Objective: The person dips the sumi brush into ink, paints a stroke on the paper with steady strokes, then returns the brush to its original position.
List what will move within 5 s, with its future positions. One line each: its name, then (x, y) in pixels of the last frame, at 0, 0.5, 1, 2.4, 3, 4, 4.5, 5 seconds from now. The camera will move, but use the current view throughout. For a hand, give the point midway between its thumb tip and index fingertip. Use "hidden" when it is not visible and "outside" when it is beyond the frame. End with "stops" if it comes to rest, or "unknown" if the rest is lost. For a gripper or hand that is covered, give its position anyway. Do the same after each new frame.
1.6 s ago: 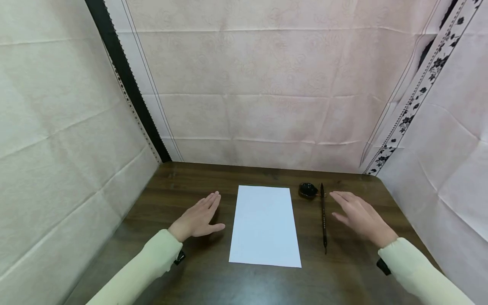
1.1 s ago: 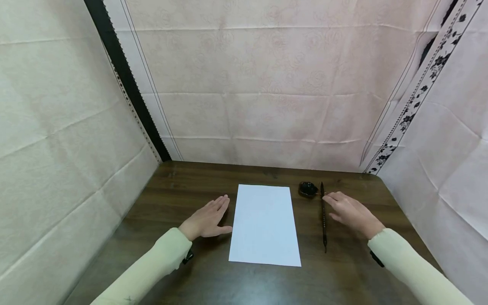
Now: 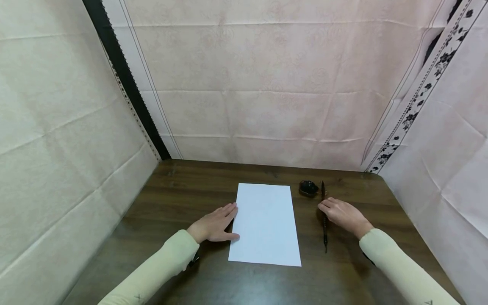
dark sumi ink brush: (325, 215) (325, 216) (325, 217) (325, 204) (324, 181) (325, 161) (322, 165) (320, 168)
right hand: (322, 210) (324, 211) (323, 212) (324, 203) (321, 181) (319, 165) (316, 171) (313, 175)

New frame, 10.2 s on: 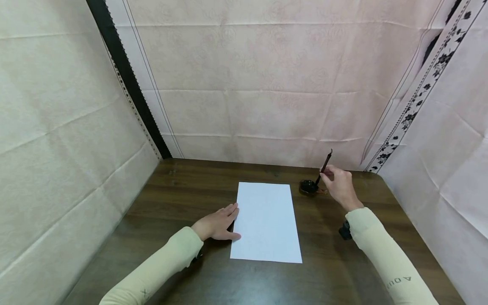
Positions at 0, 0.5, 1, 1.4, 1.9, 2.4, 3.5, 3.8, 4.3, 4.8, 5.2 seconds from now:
dark sumi ink brush: (323, 169) (326, 170) (326, 170) (323, 167) (322, 168) (326, 169) (327, 156) (323, 150) (306, 149) (280, 159) (265, 169)
right hand: (319, 172) (321, 174) (322, 174) (320, 171) (319, 172) (321, 173) (320, 161) (315, 157) (296, 158) (272, 167) (259, 177)

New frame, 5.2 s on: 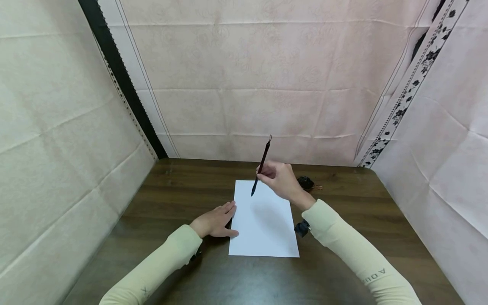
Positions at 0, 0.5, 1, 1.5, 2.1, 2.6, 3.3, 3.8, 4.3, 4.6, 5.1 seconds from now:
dark sumi ink brush: (262, 166) (254, 178) (256, 186) (261, 187) (266, 186) (272, 186) (284, 186) (286, 184) (292, 175) (302, 168) (313, 157)
right hand: (255, 174) (248, 185) (250, 193) (255, 194) (259, 194) (265, 194) (278, 194) (280, 191) (287, 182) (297, 175) (309, 164)

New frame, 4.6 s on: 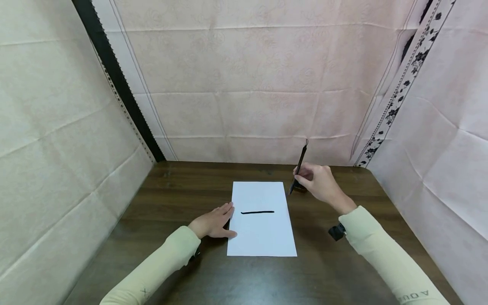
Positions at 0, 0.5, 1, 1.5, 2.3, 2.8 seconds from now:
dark sumi ink brush: (298, 168) (309, 157) (315, 153) (317, 178) (319, 199) hidden
right hand: (293, 175) (305, 163) (312, 160) (312, 175) (319, 196) unknown

